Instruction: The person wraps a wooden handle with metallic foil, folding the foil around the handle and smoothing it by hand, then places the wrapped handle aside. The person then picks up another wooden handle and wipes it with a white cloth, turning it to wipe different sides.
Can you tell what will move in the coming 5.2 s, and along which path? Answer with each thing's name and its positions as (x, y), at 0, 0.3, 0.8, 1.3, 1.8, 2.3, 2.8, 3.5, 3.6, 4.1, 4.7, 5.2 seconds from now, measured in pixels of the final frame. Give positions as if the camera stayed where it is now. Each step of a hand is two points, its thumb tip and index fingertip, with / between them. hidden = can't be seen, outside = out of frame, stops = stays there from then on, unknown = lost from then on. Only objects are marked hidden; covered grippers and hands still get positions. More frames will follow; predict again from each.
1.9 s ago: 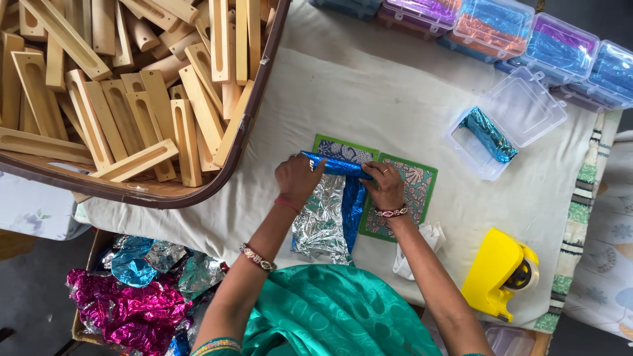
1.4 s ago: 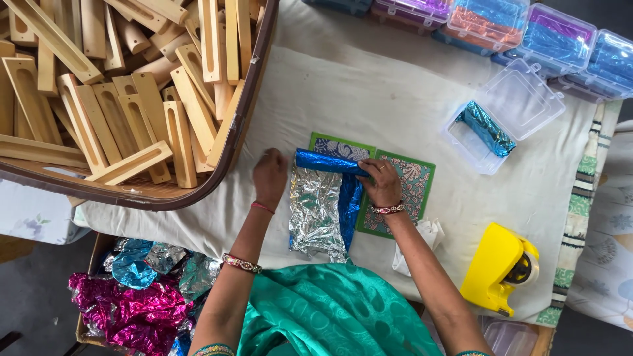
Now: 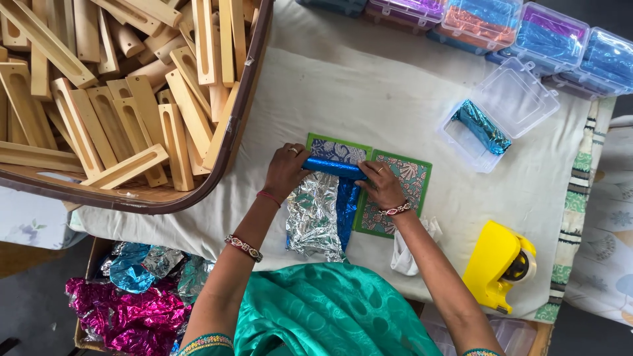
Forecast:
handle wrapped in blue foil: (334, 168) (341, 155) (344, 153) (345, 159) (341, 162) (341, 173) (332, 169) (330, 178) (331, 179) (338, 180) (340, 187) (342, 192)
left hand: (312, 173)/(308, 155) (319, 163)/(318, 145) (322, 158)/(320, 144) (321, 165)/(323, 153) (319, 167)/(319, 152) (315, 173)/(322, 168) (370, 261)/(367, 247) (332, 260)/(344, 243) (334, 259)/(346, 246) (327, 183)/(330, 166) (321, 189)/(327, 182) (326, 198)/(328, 184)
right hand: (356, 184)/(358, 163) (366, 167)/(370, 148) (366, 167)/(369, 150) (368, 168)/(370, 158) (366, 172)/(366, 160) (363, 177)/(368, 172) (360, 180)/(359, 163) (357, 189)/(358, 177) (358, 187)/(359, 177) (361, 189)/(360, 178) (357, 197)/(359, 185) (369, 192)/(374, 173)

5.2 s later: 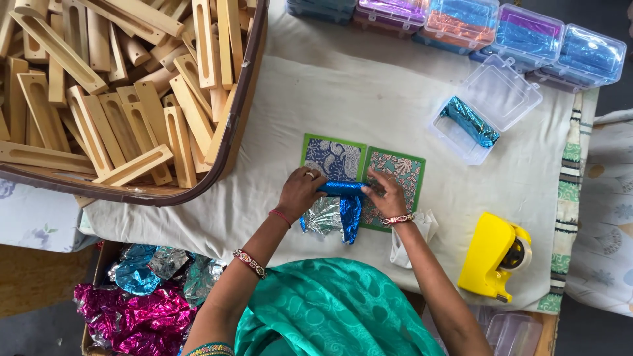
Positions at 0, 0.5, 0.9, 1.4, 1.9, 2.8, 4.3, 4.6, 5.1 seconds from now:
handle wrapped in blue foil: (339, 188) (347, 170) (350, 156) (350, 154) (353, 158) (337, 171) stops
left hand: (324, 195)/(325, 180) (333, 176)/(336, 159) (336, 161)/(337, 144) (335, 160)/(337, 142) (336, 163)/(338, 146) (292, 168)/(291, 168) (298, 174)/(310, 149) (302, 170)/(307, 164) (300, 168)/(311, 155)
right hand: (365, 187)/(370, 169) (365, 177)/(370, 159) (370, 177)/(380, 172) (343, 202)/(351, 178) (385, 162)/(387, 151) (366, 184)/(368, 174) stops

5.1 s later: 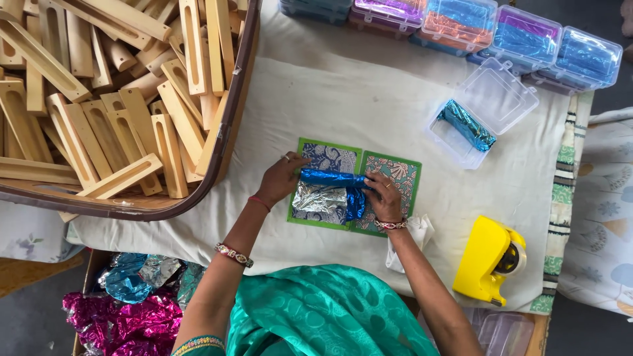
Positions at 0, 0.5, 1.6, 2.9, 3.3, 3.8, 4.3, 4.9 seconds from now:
handle wrapped in blue foil: (333, 179) (336, 178) (338, 185) (335, 212) (330, 213) (330, 212) (339, 209) (357, 197)
left hand: (297, 174)/(309, 160) (306, 160)/(304, 147) (323, 192)/(332, 171) (313, 214)/(318, 200) (305, 216)/(309, 199) (343, 226)/(355, 213) (314, 214)/(311, 198) (361, 206)/(359, 186)
right hand: (364, 189)/(366, 181) (363, 190)/(364, 181) (354, 194)/(357, 178) (352, 220)/(358, 202) (347, 229)/(351, 210) (351, 228)/(355, 209) (359, 218)/(362, 205) (385, 211)/(375, 208)

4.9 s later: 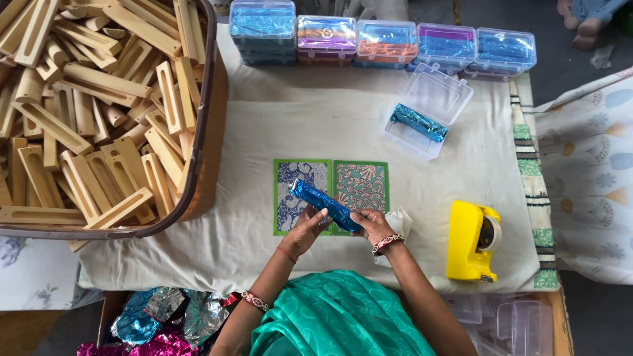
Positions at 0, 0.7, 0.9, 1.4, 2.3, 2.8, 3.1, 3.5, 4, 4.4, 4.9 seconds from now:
handle wrapped in blue foil: (326, 206) (350, 202) (357, 198) (379, 177) (386, 187) (383, 188) (387, 181) (419, 137) (407, 129) stops
left hand: (327, 210)/(326, 196) (349, 201)/(352, 200) (358, 198)/(356, 194) (379, 173)/(377, 172) (378, 166)/(361, 167) (328, 154)/(331, 176) (344, 155)/(342, 161) (371, 140)/(370, 127) (380, 142)/(381, 118) (383, 143)/(384, 116) (386, 141)/(390, 119)
right hand: (354, 214)/(348, 215) (372, 219)/(374, 205) (372, 221)/(376, 198) (394, 198)/(398, 181) (405, 209)/(406, 191) (403, 208)/(404, 191) (406, 200)/(407, 184) (441, 155)/(442, 141) (422, 144)/(423, 129) (416, 140)/(419, 125) (417, 140)/(430, 120)

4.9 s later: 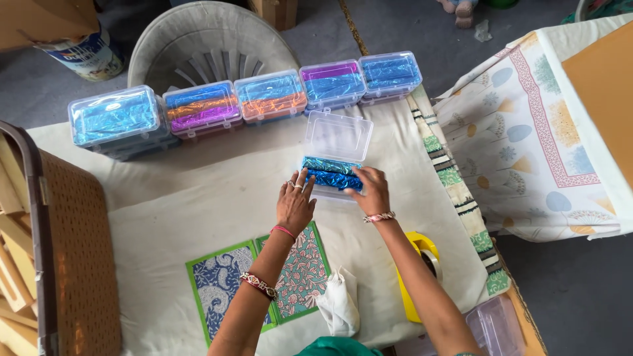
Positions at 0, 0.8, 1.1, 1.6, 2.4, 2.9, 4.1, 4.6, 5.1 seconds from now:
white cloth: (338, 302) (338, 302) (338, 302) (338, 302) (381, 252) (381, 259) stops
left hand: (314, 200)/(312, 175) (314, 202)/(317, 173) (300, 248)/(293, 227) (245, 348)/(237, 334) outside outside outside (12, 318)/outside outside
right hand: (347, 191)/(354, 168) (362, 186)/(363, 180) (352, 200)/(352, 186) (339, 194)/(344, 181) (369, 271)/(375, 250) (332, 270)/(342, 252) (337, 263)/(344, 256) stops

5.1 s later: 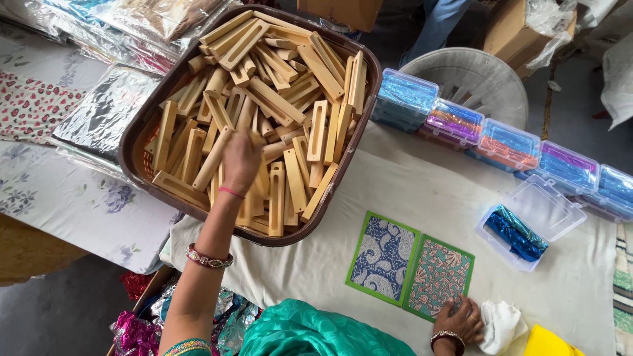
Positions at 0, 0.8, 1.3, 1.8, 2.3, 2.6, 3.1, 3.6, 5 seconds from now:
white cloth: (500, 325) (500, 325) (500, 319) (497, 310) (429, 250) (402, 263) (412, 259) (413, 258) (398, 263)
slotted wooden handle: (271, 151) (372, 250) (359, 250) (408, 257) (402, 263) (412, 257) (407, 261) (407, 262) (410, 257)
slotted wooden handle: (246, 117) (391, 214) (376, 206) stops
left hand: (262, 140)/(253, 138) (362, 202)/(363, 207) (340, 254)/(345, 236) (394, 280)/(392, 257) (389, 282)/(388, 267) (387, 281)/(385, 267) stops
right hand: (450, 300)/(459, 298) (454, 301)/(465, 298) (461, 316)/(474, 304) (491, 317)/(502, 302) (421, 265)/(424, 252) (395, 282)/(395, 267) (398, 273)/(397, 266) (408, 276)/(407, 260) (394, 284)/(391, 270)

